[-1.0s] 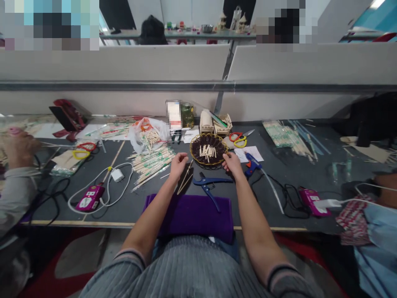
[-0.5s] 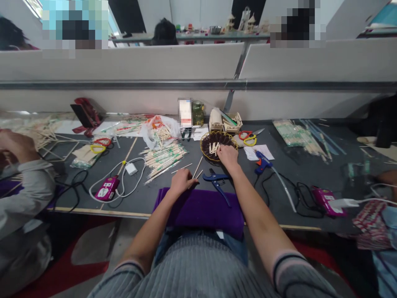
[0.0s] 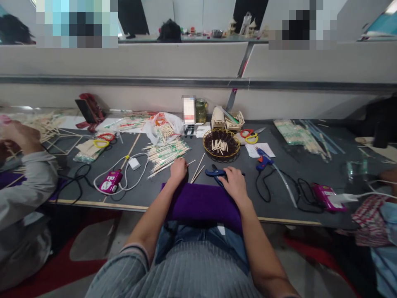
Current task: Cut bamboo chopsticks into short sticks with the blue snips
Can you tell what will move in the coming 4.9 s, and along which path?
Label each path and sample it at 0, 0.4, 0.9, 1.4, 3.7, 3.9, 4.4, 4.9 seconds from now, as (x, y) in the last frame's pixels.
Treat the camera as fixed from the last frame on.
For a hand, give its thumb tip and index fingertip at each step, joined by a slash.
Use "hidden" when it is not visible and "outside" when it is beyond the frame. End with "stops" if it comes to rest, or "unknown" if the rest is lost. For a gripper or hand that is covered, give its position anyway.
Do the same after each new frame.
blue snips: (218, 175) (219, 176) (216, 175) (211, 164) (211, 164) (211, 164) (217, 172) (220, 161)
bamboo chopstick: (198, 167) (203, 162) (200, 159) (177, 150) hidden (186, 140) (191, 146) (193, 145)
bamboo chopstick: (198, 175) (198, 165) (192, 161) (175, 148) hidden (186, 144) (192, 150) (191, 148)
left hand: (187, 164)/(187, 165) (198, 170)/(195, 170) (194, 165)/(194, 168) (177, 145)/(177, 146) unknown
right hand: (220, 176)/(223, 170) (217, 187)/(224, 171) (211, 172)/(209, 165) (191, 143)/(188, 142) (188, 139)/(183, 137) (208, 162)/(205, 158) (220, 187)/(224, 169) (220, 173)/(219, 163)

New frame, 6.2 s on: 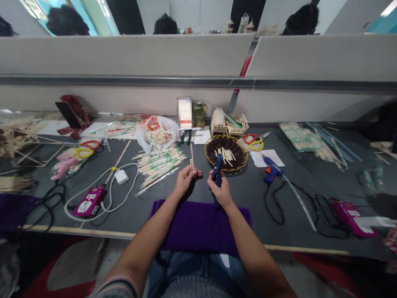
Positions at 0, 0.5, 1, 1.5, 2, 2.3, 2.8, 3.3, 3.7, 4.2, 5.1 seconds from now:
blue snips: (218, 171) (215, 174) (211, 181) (212, 191) stops
bamboo chopstick: (192, 157) (193, 157) (194, 157) (196, 159) (201, 166) (202, 166) (201, 167) (200, 168) (204, 164) (208, 162) (202, 160)
bamboo chopstick: (190, 164) (190, 164) (191, 167) (194, 169) (196, 169) (197, 170) (190, 167) (185, 165) (189, 167) (183, 171) (183, 171)
left hand: (198, 171)/(197, 172) (195, 168)/(197, 170) (197, 171)/(198, 174) (199, 173)/(200, 175) (202, 177)/(203, 176) (199, 177)/(201, 175) (193, 174)/(195, 171) (186, 172)/(187, 167) (187, 173)/(189, 172) (201, 166)/(205, 164) (200, 170)/(200, 169)
right hand: (208, 180)/(210, 174) (209, 182)/(212, 173) (214, 189)/(216, 176) (208, 183)/(208, 175) (197, 170)/(195, 173) (198, 169)/(196, 172) (197, 170)/(196, 172) (196, 171)/(194, 173) (201, 169)/(200, 173) (202, 166)/(202, 168) (224, 208)/(223, 184)

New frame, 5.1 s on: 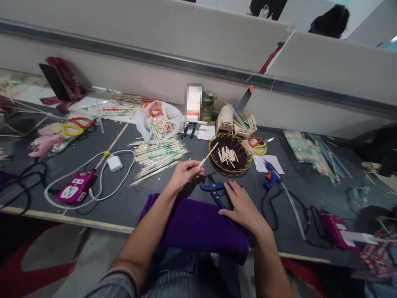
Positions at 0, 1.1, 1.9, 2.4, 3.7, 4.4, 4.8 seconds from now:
blue snips: (215, 190) (216, 171) (211, 176) (206, 178) (204, 193) (206, 170) (203, 183)
bamboo chopstick: (207, 156) (195, 158) (197, 162) (196, 170) (201, 181) (197, 162) (196, 172)
left hand: (204, 168)/(203, 165) (197, 165)/(197, 163) (198, 170)/(197, 166) (198, 176)/(197, 171) (194, 200)/(193, 194) (197, 175)/(196, 169) (196, 186)/(195, 179)
right hand: (221, 208)/(224, 184) (211, 184)/(215, 165) (212, 185)/(212, 168) (210, 187)/(210, 169) (208, 199)/(206, 182) (210, 181)/(211, 165) (206, 194)/(207, 175)

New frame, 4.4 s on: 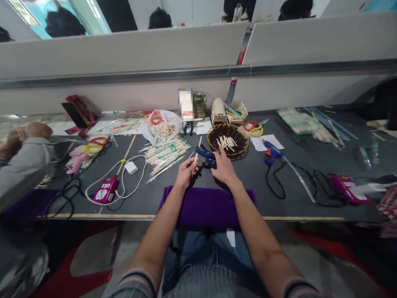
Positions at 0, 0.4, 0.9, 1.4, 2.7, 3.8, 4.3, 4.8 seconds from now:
blue snips: (207, 157) (207, 167) (205, 166) (205, 160) (208, 162) (206, 165) (206, 168) (208, 171)
bamboo chopstick: (198, 151) (198, 159) (193, 154) (196, 147) (193, 159) (197, 158) (200, 160) (204, 166)
left hand: (200, 161)/(199, 158) (200, 170)/(199, 167) (196, 166)/(195, 164) (194, 159)/(196, 158) (196, 165)/(195, 167) (197, 167)/(199, 168) (200, 173)/(201, 173) (201, 176)/(202, 179)
right hand: (213, 167)/(212, 153) (212, 178)/(210, 162) (210, 177)/(206, 159) (211, 167)/(208, 152) (214, 168)/(210, 153) (213, 171)/(209, 155) (216, 175)/(209, 160) (220, 178)/(210, 164)

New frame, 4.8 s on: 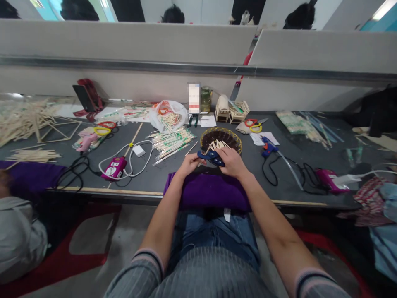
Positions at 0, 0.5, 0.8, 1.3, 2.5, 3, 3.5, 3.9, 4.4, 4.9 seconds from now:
blue snips: (211, 157) (212, 162) (209, 168) (208, 170) (209, 166) (208, 163) (204, 157) stops
bamboo chopstick: (207, 151) (209, 155) (210, 161) (210, 162) (211, 158) (210, 156) (199, 151) (199, 152) (203, 149) (200, 148)
left hand: (204, 160)/(205, 163) (201, 163)/(206, 166) (197, 165)/(204, 167) (197, 164)/(205, 167) (195, 165)/(202, 168) (199, 163)/(202, 167) (200, 153)/(198, 156) (196, 154)/(196, 159) stops
right hand: (221, 164)/(213, 151) (220, 167)/(213, 155) (216, 171)/(211, 159) (215, 170)/(211, 161) (214, 171)/(211, 161) (213, 169)/(211, 163) (207, 165)/(205, 162) stops

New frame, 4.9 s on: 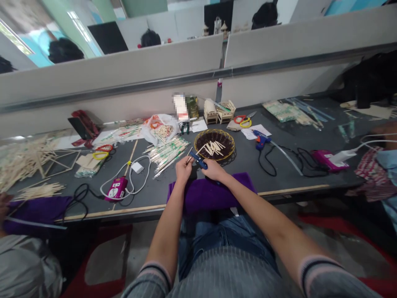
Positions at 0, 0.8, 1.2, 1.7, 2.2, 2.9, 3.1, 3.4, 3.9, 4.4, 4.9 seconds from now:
blue snips: (199, 161) (200, 160) (200, 160) (199, 161) (199, 161) (199, 160) (199, 167) (202, 173) (207, 174) stops
bamboo chopstick: (195, 154) (197, 155) (196, 154) (196, 155) (197, 154) (184, 158) (184, 159) (183, 160) (187, 159) (181, 160) (181, 161)
right hand: (203, 169)/(202, 168) (204, 169)/(203, 166) (204, 168)/(203, 165) (204, 171)/(202, 167) (204, 170)/(203, 164) (203, 169)/(203, 162) (204, 174)/(203, 162) (203, 173)/(205, 166) (215, 151)/(217, 154) (225, 154)/(226, 156) (197, 155)/(195, 153)

